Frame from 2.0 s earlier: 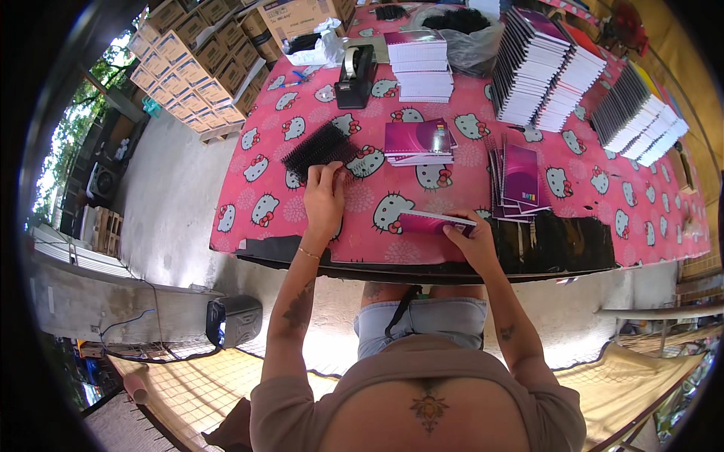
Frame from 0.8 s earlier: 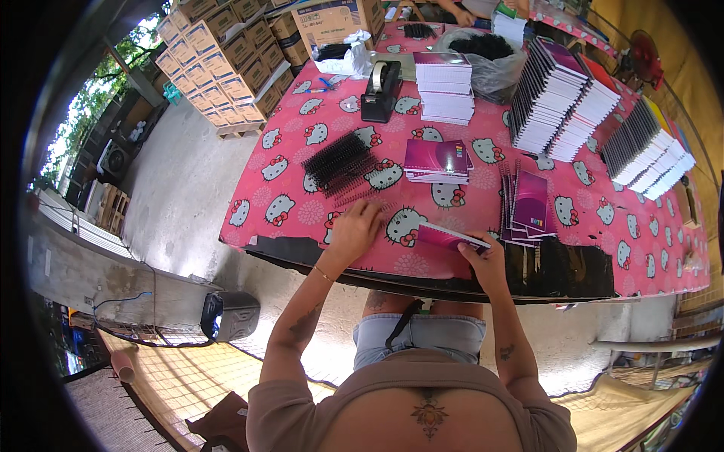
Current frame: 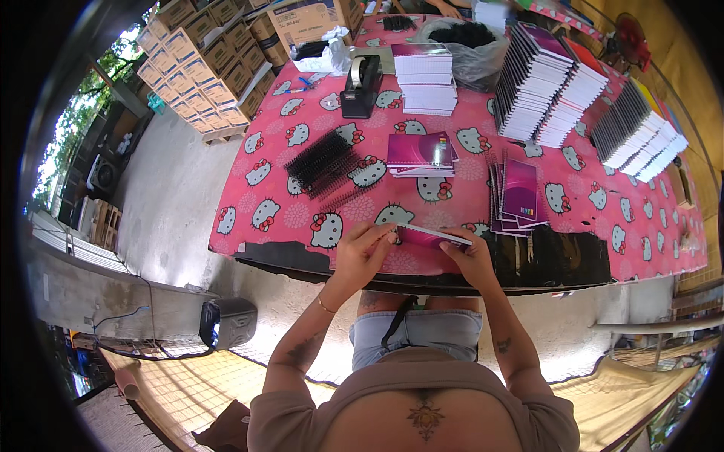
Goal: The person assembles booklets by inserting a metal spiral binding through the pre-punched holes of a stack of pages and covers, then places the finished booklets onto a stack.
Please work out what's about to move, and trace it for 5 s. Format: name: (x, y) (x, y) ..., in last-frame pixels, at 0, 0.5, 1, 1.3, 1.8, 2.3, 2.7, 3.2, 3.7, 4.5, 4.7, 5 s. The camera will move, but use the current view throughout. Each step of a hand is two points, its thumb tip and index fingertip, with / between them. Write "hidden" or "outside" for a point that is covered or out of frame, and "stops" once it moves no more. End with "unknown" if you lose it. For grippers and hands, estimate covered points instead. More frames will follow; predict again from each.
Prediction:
purple booklet: (431, 238) (431, 239) (437, 245) (433, 245) (438, 242) (443, 243) (443, 248) (440, 251) (448, 252) (443, 252) (445, 257) (448, 259)
black spiral coil: (376, 241) (379, 231) (387, 222) (391, 230) (398, 213) (415, 215) (429, 233) (435, 239) (448, 246) stops
left hand: (388, 238)/(391, 225) (387, 230)/(387, 223) (418, 247)/(402, 210) (404, 240)/(402, 226) (414, 246)/(407, 206) (431, 259)/(411, 213) (438, 253)/(416, 201) (446, 243)/(422, 187) (458, 275)/(450, 223) (449, 275)/(443, 231) (442, 260)/(443, 235) (439, 255)/(441, 245)
right hand: (442, 246)/(441, 234) (443, 245)/(443, 232) (446, 251)/(446, 240) (445, 251)/(444, 242) (449, 247)/(448, 236) (450, 244)/(449, 231) (441, 252)/(439, 242) (434, 253)/(432, 240) (438, 256)/(435, 240) (436, 254)/(435, 236) (440, 256)/(440, 237) (456, 259)/(455, 242)

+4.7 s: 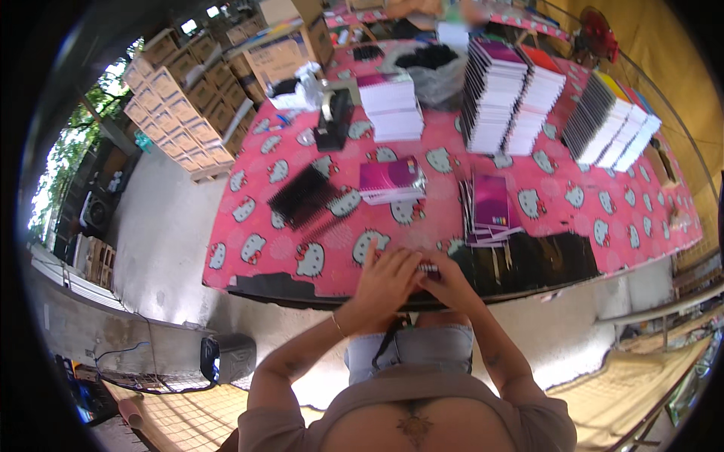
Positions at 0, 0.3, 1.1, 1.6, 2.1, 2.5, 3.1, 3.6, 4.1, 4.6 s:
purple booklet: (424, 273) (427, 276) (428, 278) (447, 229) (490, 200) stops
purple booklet: (389, 175) (389, 175) (389, 175) (389, 175) (392, 178) (406, 208) (427, 267) (418, 255) stops
black spiral coil: (427, 268) (428, 267) (429, 270) (468, 238) (476, 203) stops
black spiral coil: hidden hidden hidden hidden hidden hidden (316, 227) (332, 226) (357, 263) (361, 258)
left hand: (421, 276)/(418, 253) (418, 273)/(418, 263) (422, 276)/(419, 266) (432, 246)/(429, 227) (395, 197)/(395, 182) (397, 220)/(401, 206) (413, 271)/(413, 251) (352, 227)/(346, 220) (375, 258)/(377, 248) (377, 253)/(378, 244)
right hand: (419, 274)/(418, 256) (434, 275)/(432, 258) (439, 272)/(436, 268) (446, 256)/(451, 236) (492, 206)/(508, 173) (439, 242)/(449, 209) (431, 263)/(433, 248) (430, 259)/(429, 247) (429, 262)/(428, 249) (426, 263)/(424, 251)

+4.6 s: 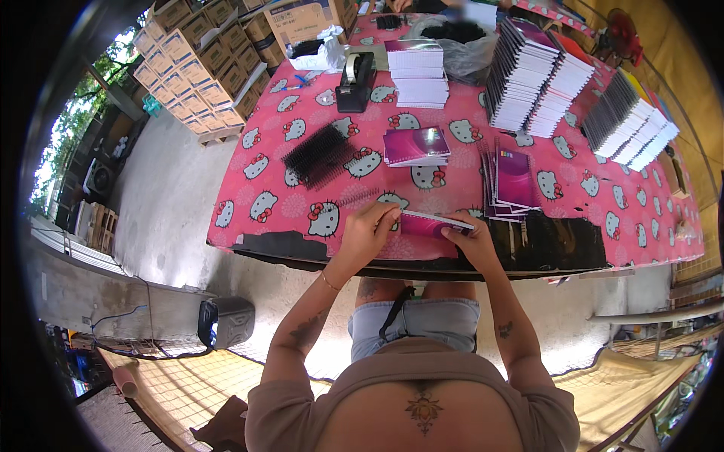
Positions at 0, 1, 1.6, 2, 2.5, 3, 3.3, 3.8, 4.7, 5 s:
purple booklet: (433, 225) (435, 234) (436, 240) (434, 239) (435, 240) (436, 239) (433, 241) (432, 237) (435, 230) (437, 232)
black spiral coil: (381, 218) (388, 223) (384, 229) (382, 229) (383, 227) (386, 228) (384, 229) (391, 224) (396, 198) (416, 203)
left hand: (395, 216)/(396, 207) (404, 225)/(405, 217) (403, 230)/(406, 223) (401, 232)/(404, 224) (397, 232)/(402, 221) (398, 230)/(406, 222) (397, 237)/(403, 223) (402, 234)/(405, 218) (420, 226)/(409, 194) (434, 227)/(412, 180)
right hand: (443, 231)/(442, 219) (444, 239)/(442, 230) (444, 245)/(440, 234) (441, 244)/(438, 232) (440, 247)/(436, 234) (442, 246)/(438, 233) (440, 247)/(436, 234) (440, 244)/(437, 232) (439, 235)/(440, 221) (436, 234)/(436, 220)

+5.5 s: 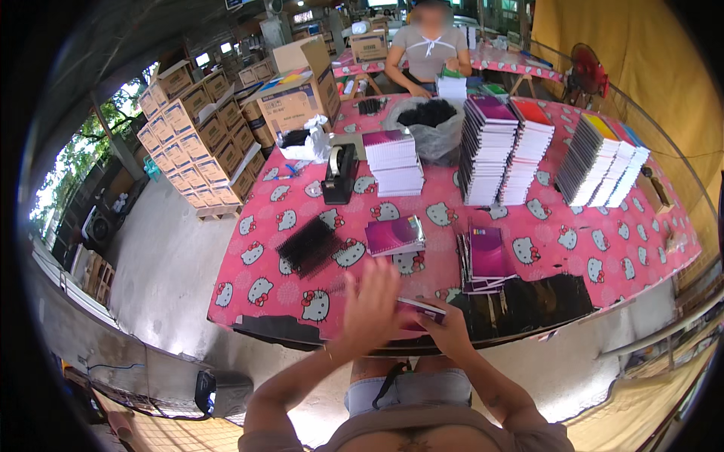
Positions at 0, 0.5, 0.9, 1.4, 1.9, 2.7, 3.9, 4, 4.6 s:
purple booklet: (420, 314) (413, 309) (421, 314) (423, 312) (424, 322) (482, 243) (485, 250) stops
purple booklet: (395, 234) (395, 234) (395, 234) (395, 234) (395, 234) (392, 231) (412, 311) stops
black spiral coil: (404, 302) (409, 300) (421, 310) (427, 307) (429, 309) (462, 249) stops
black spiral coil: (337, 289) (337, 289) (337, 289) (337, 289) (337, 289) (337, 289) (345, 282) (345, 283) (361, 303)
left hand: (415, 314)/(394, 270) (427, 349)/(414, 307) (429, 331)/(413, 291) (427, 323)/(420, 296) (421, 310)/(420, 303) (385, 253)/(393, 238) (353, 287)/(347, 274) (354, 287)/(348, 275) (366, 300)/(365, 291)
right hand: (418, 313)/(418, 302) (421, 313)/(418, 298) (418, 320)/(411, 305) (415, 316)/(413, 301) (443, 311)/(441, 305) (474, 277)/(478, 247) (419, 316)/(416, 303) stops

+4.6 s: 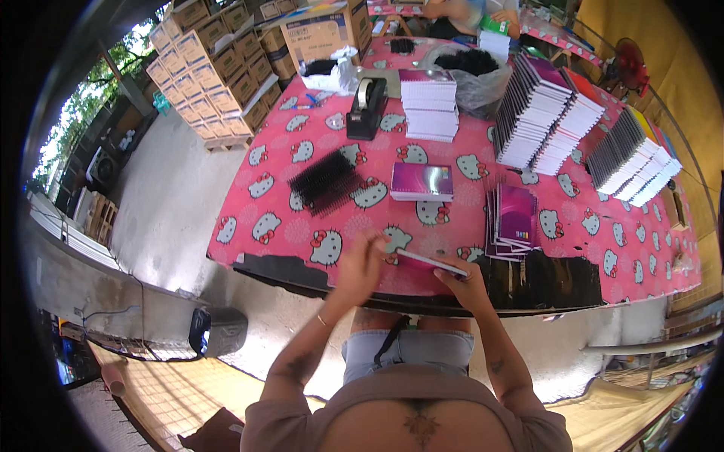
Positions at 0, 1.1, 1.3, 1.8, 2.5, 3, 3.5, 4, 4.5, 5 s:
purple booklet: (430, 266) (433, 264) (433, 265) (440, 272) (442, 272) (437, 267) (440, 276) (436, 267) (445, 268) (447, 271)
black spiral coil: (381, 251) (386, 251) (391, 252) (418, 245) (424, 248) (433, 251) (441, 270) (440, 263) (449, 266) (450, 268)
left hand: (386, 249)/(385, 238) (398, 252)/(400, 246) (402, 260)/(405, 247) (429, 280)/(411, 234) (434, 300)/(424, 253) (442, 302)/(434, 256) (434, 285)/(432, 256) (446, 298)/(439, 251) (450, 299)/(445, 254) (448, 281)/(448, 255)

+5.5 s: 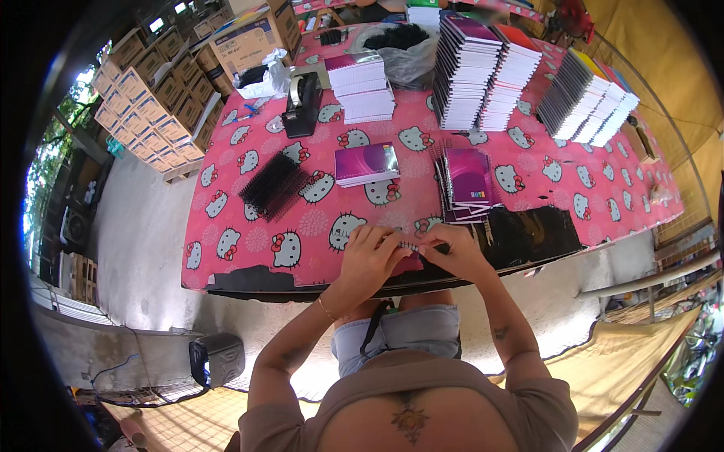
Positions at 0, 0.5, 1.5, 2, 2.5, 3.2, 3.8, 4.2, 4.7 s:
purple booklet: (408, 255) (439, 212) (467, 174) stops
purple booklet: (365, 162) (365, 162) (394, 243) (397, 240) (394, 241) (392, 251) (405, 235) (400, 250) (411, 247)
black spiral coil: (409, 243) (465, 208) (446, 177) stops
black spiral coil: hidden hidden hidden (307, 187) (339, 241) (342, 248) (360, 210) (375, 239) (398, 243)
left hand: (405, 253)/(402, 239) (419, 222)/(421, 205) (371, 234)/(366, 220) (325, 188)/(320, 182) (346, 241)/(348, 227) (358, 249)/(358, 234) (397, 269)/(371, 227) (394, 246)/(368, 200) (408, 260)/(390, 211)
right hand: (422, 251)/(424, 244) (446, 224)/(449, 206) (402, 247)/(402, 233) (406, 248)/(400, 233) (402, 247)/(395, 232) (403, 255)/(394, 241) (408, 244)/(404, 229) (400, 252)/(392, 237) (406, 251)/(398, 239)

